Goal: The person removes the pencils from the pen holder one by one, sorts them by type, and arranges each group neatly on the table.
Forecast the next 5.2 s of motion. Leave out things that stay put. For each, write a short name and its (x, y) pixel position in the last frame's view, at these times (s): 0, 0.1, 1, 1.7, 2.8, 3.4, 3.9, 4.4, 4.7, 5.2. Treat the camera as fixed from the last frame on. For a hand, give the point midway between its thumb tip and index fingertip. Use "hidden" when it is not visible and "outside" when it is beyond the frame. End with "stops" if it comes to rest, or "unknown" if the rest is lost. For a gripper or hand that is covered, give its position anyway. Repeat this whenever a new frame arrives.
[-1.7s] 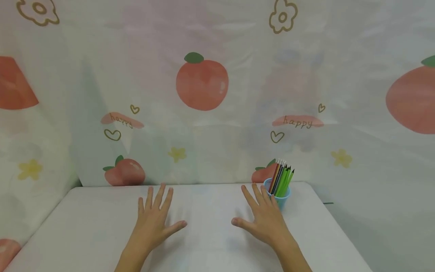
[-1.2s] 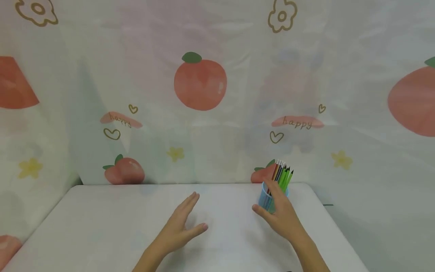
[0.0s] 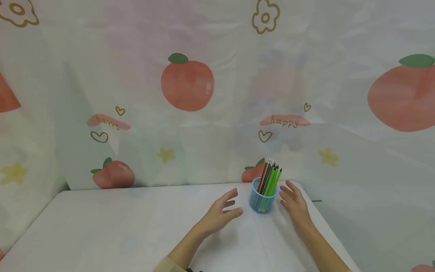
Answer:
blue pen holder: (263, 199) (263, 199) (263, 199) (261, 203) (248, 212) (239, 220) (228, 224) (220, 227) (214, 228) (204, 230)
left hand: (248, 198) (249, 196) (265, 196) (262, 202) (249, 212) (238, 219) (226, 220) (217, 220) (213, 222) (207, 220)
right hand: (291, 185) (291, 184) (284, 189) (279, 193) (267, 201) (258, 207) (247, 211) (238, 214) (233, 215) (222, 216)

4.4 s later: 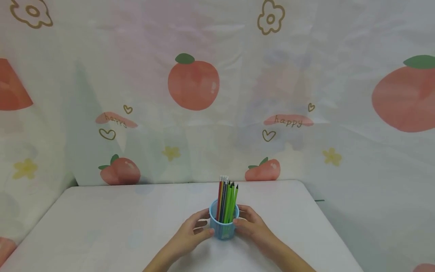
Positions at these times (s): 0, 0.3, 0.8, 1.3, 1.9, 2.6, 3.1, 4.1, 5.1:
blue pen holder: (224, 224) (218, 225) (208, 226) (200, 226) stops
green pencil: hidden hidden hidden hidden (204, 206) (211, 197) (226, 189) (227, 213) (228, 225)
left hand: (221, 217) (217, 219) (211, 217) (206, 215) stops
right hand: (242, 211) (236, 212) (226, 213) (218, 213) (218, 201) (230, 190) (245, 182) (237, 201) (235, 212)

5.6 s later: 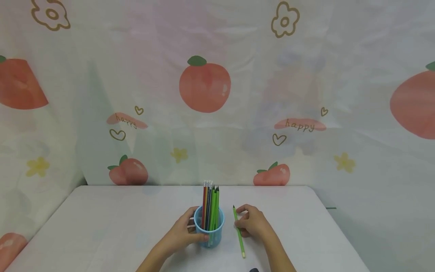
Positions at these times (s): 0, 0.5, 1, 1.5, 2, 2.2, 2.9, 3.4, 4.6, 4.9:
green pencil: hidden hidden hidden hidden (215, 209) (215, 209) (219, 209) (222, 206) (232, 197) (240, 194)
right hand: (243, 217) (236, 207) (228, 204) (225, 204) (223, 207) (223, 207) (226, 202) (230, 197) (241, 192) (248, 190)

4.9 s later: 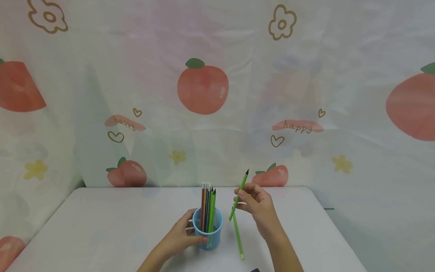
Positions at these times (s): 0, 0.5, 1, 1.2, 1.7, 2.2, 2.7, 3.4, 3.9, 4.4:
green pencil: (239, 196) (249, 196) (250, 201) (252, 203) (250, 208) (249, 211) (248, 216) (246, 224) (247, 227) (247, 231)
right hand: (246, 191) (255, 190) (256, 193) (257, 195) (256, 197) (255, 199) (254, 203) (251, 209) (251, 213) (251, 217)

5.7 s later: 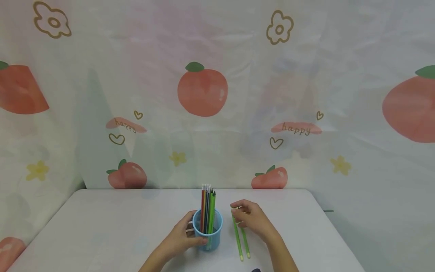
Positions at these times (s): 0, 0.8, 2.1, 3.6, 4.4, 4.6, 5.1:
green pencil: hidden hidden (217, 214) (226, 207) (235, 202) (237, 201) (241, 203)
right hand: (239, 208) (227, 204) (225, 208) (235, 200) (244, 194) (246, 193) (248, 195)

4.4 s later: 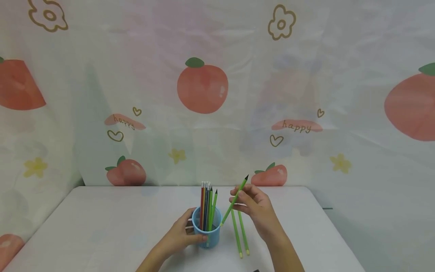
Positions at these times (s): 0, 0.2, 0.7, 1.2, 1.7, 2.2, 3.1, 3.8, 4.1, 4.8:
green pencil: (235, 200) (237, 199) (241, 201) (245, 205) (248, 209) (248, 215) (250, 225) (246, 232) stops
right hand: (244, 192) (246, 191) (248, 193) (251, 194) (253, 197) (253, 203) (253, 209) (252, 213) (251, 212) (234, 206)

